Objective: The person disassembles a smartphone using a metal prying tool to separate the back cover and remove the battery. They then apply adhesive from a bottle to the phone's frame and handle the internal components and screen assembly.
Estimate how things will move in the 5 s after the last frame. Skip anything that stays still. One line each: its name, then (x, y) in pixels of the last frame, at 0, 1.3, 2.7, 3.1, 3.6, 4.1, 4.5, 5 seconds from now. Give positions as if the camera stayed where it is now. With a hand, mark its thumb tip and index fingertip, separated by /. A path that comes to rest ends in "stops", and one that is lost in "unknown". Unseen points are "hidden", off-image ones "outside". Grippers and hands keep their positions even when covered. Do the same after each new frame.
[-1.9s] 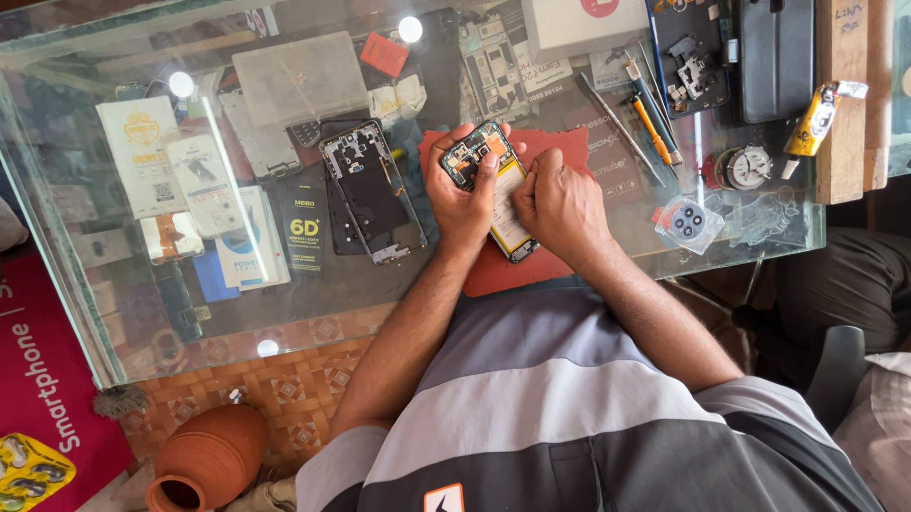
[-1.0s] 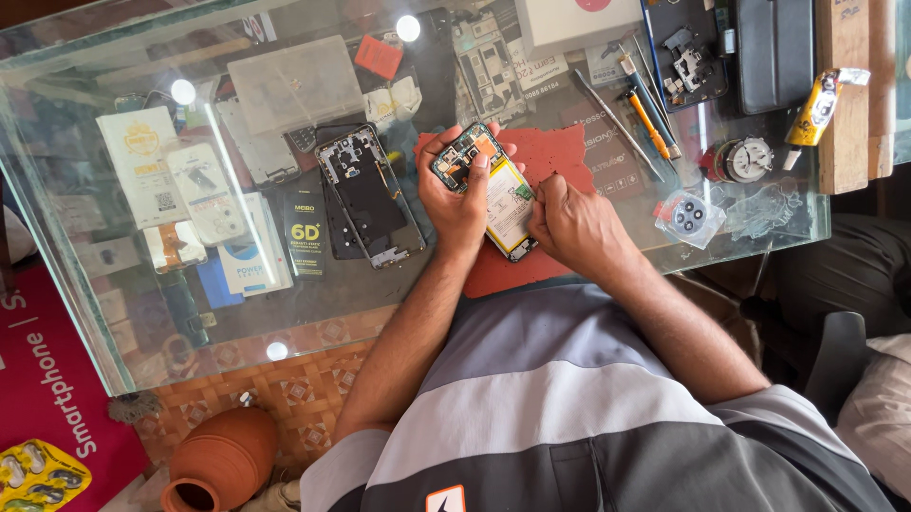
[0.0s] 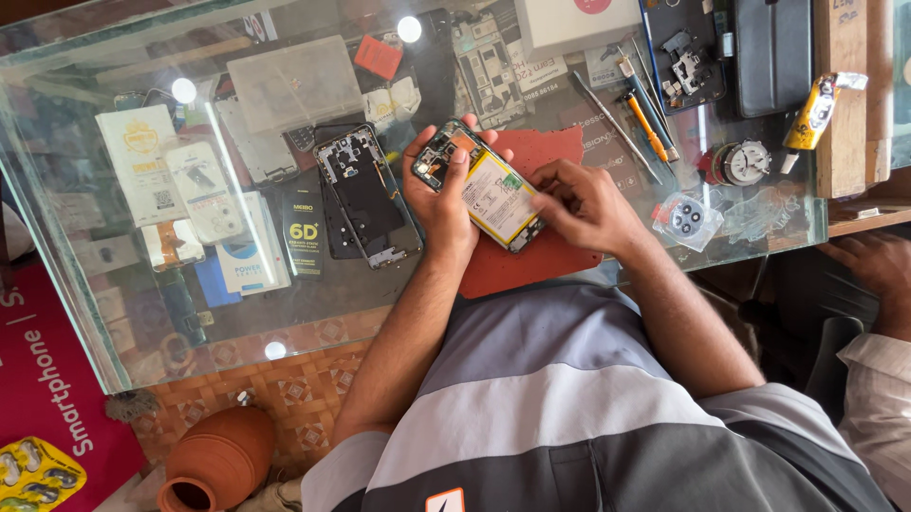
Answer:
opened smartphone chassis with orange flex cables: (480, 185) (515, 187) (506, 177) stops
white phone battery with yellow edges: (497, 198) (521, 162) (513, 155) stops
left hand: (463, 152)/(435, 128) (495, 171)/(502, 167) (479, 160)/(484, 166) stops
right hand: (537, 193)/(538, 186) (502, 167)/(510, 199) (492, 158)/(509, 188) (491, 160)/(509, 192) stops

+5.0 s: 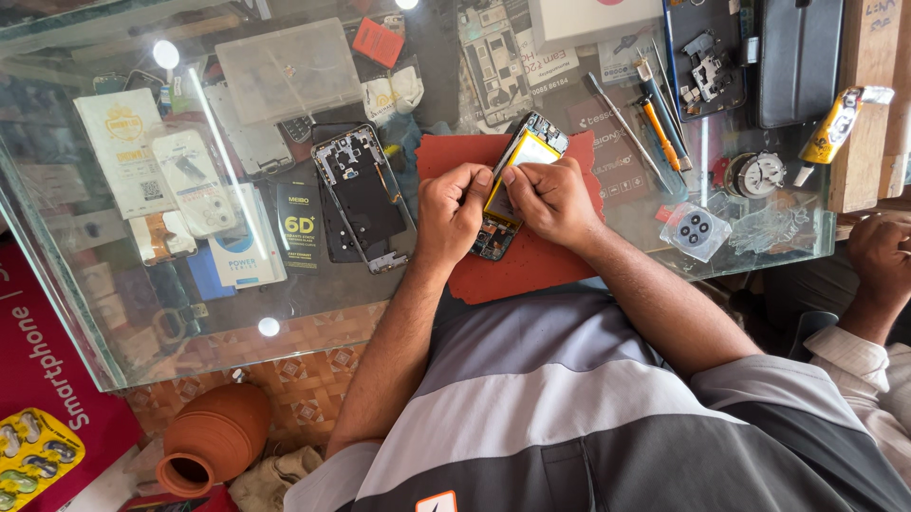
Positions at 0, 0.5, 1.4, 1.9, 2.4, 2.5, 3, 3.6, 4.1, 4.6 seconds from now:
opened smartphone chassis with orange flex cables: (517, 186) (515, 187) (514, 189) (512, 190) (509, 189) (512, 187) (523, 183) (546, 196) (541, 205) (534, 214)
white phone battery with yellow edges: (524, 164) (524, 164) (525, 165) (524, 165) (526, 184) (526, 182) (566, 194) (597, 177) (590, 190) (585, 197)
left hand: (488, 169)/(494, 178) (489, 170)/(494, 178) (489, 169)/(494, 178) (489, 171)/(494, 177) (485, 169)/(491, 176) (483, 166)/(489, 176) (473, 167)/(483, 174) (510, 184)/(508, 167) (503, 186)/(512, 167) (498, 190)/(505, 176)
right hand: (507, 170)/(520, 203) (508, 169)/(522, 204) (509, 171)/(524, 206) (510, 172)/(525, 207) (522, 175)/(538, 216) (522, 177)/(538, 218) (596, 194)/(597, 220) (596, 190)/(617, 194) (662, 177)/(606, 201) (675, 180)/(627, 233)

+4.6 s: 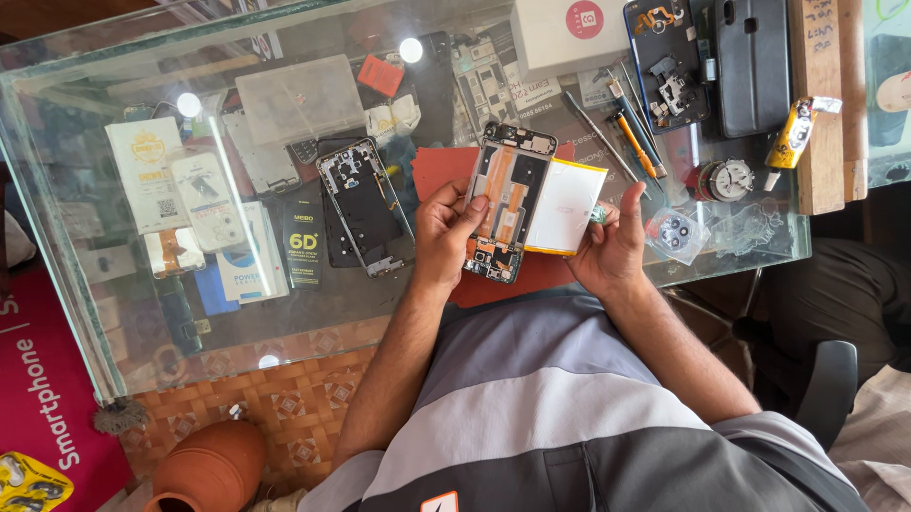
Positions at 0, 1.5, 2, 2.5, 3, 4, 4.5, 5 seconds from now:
opened smartphone chassis with orange flex cables: (507, 202) (533, 218) (505, 229) (505, 229) (505, 229) (524, 199) (539, 219) (528, 197)
white phone battery with yellow edges: (565, 206) (631, 209) (526, 193) (428, 193) (386, 232) (402, 219) stops
black phone back housing: (366, 205) (366, 205) (366, 205) (351, 208) (279, 205) (305, 199) stops
left hand: (482, 199)/(488, 187) (497, 210)/(509, 194) (497, 212)/(492, 193) (404, 226)/(328, 200) (329, 219)/(274, 204) (510, 220)/(486, 201) (507, 220)/(489, 205) (502, 223)/(454, 185)
right hand: (646, 186)/(606, 237) (656, 207)/(631, 196) (520, 202)/(536, 183) (464, 212)/(435, 209) (415, 264)/(385, 249) (535, 235)/(553, 162) (579, 217)/(572, 176) (576, 205)/(569, 186)

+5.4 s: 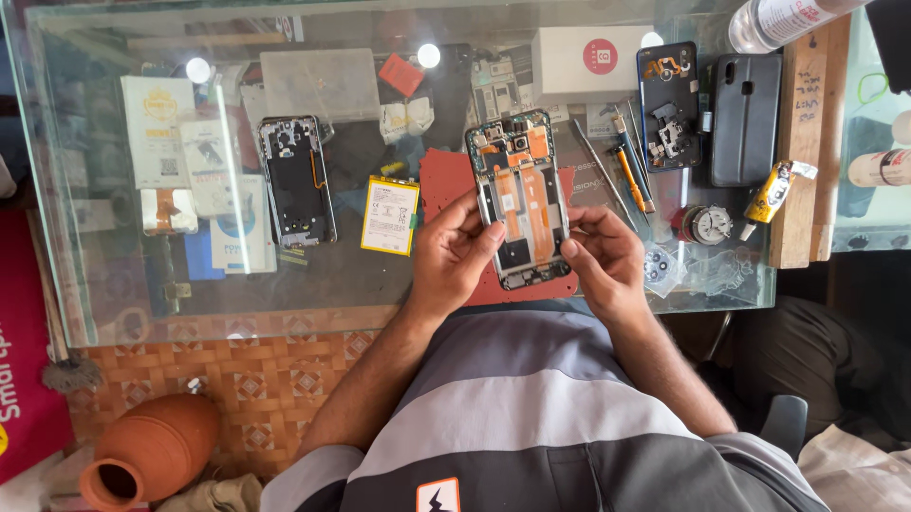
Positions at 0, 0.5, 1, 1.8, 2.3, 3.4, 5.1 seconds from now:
opened smartphone chassis with orange flex cables: (521, 201) (532, 201) (533, 179) (630, 174) (601, 161) (564, 179) (573, 173)
round metal watch-like dial: (709, 225) (709, 225) (709, 225) (709, 225) (709, 225) (690, 210) (696, 222)
left hand: (498, 228)/(497, 185) (506, 237)/(497, 175) (510, 194)/(516, 174) (533, 198)/(537, 176) (504, 174)/(533, 153) (506, 177)/(522, 162) (514, 178)/(529, 162)
right hand: (569, 242)/(566, 215) (577, 259)/(576, 229) (562, 235)/(561, 212) (578, 200)/(573, 185) (566, 200)/(558, 182) (671, 221)/(714, 193) (674, 220)/(718, 200)

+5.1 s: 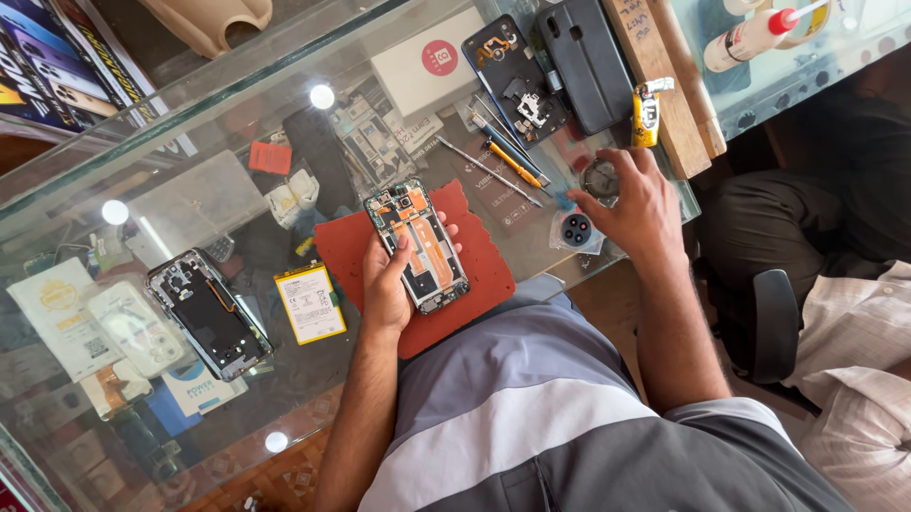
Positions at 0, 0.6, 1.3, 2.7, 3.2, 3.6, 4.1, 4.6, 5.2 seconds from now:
opened smartphone chassis with orange flex cables: (417, 245) (416, 250) (421, 245) (395, 269) (406, 254) (416, 251) (441, 247) (433, 248) (409, 251)
yellow glue tube: (646, 115) (636, 115) (636, 142) (642, 135) (693, 124) (677, 139) (655, 159) (664, 162) (651, 168)
left hand: (404, 234)/(416, 208) (404, 237)/(416, 211) (409, 235)/(420, 208) (385, 265)/(386, 236) (400, 252)/(402, 230) (411, 249)/(414, 227) (429, 248)/(439, 218) (412, 247)/(425, 223) (399, 263)/(387, 250)
right hand: (578, 191)/(607, 155) (624, 110)/(630, 102) (625, 126)/(623, 117) (657, 143)/(663, 134) (708, 145)/(713, 131) (689, 149)/(696, 141) (663, 165)/(668, 147) (677, 151)/(682, 160) (444, 238)/(436, 225)

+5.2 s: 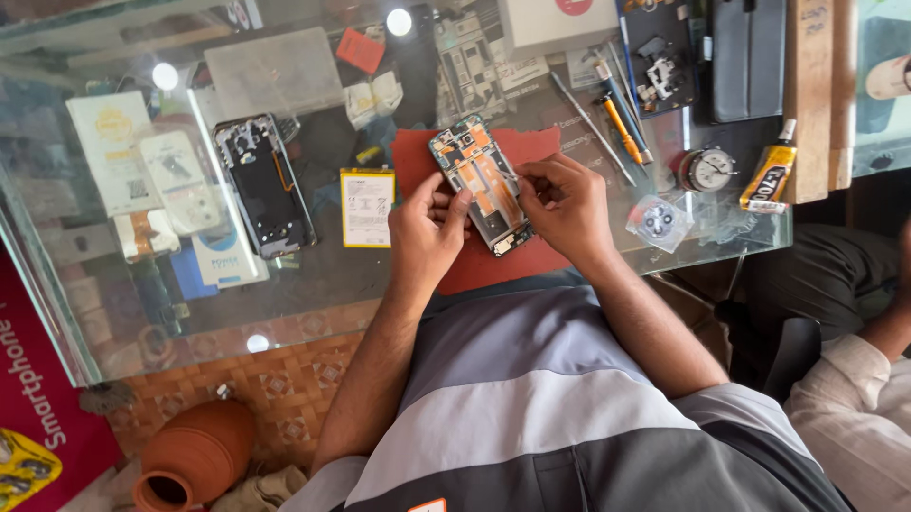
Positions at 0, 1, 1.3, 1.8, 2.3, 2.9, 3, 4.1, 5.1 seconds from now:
right hand: (524, 184)/(521, 168) (495, 184)/(494, 176) (493, 184)/(492, 175) (493, 189)/(490, 173) (499, 195)/(494, 179) (514, 210)/(506, 193) (515, 214)/(509, 196) (529, 227)/(526, 215) (481, 201)/(477, 185)

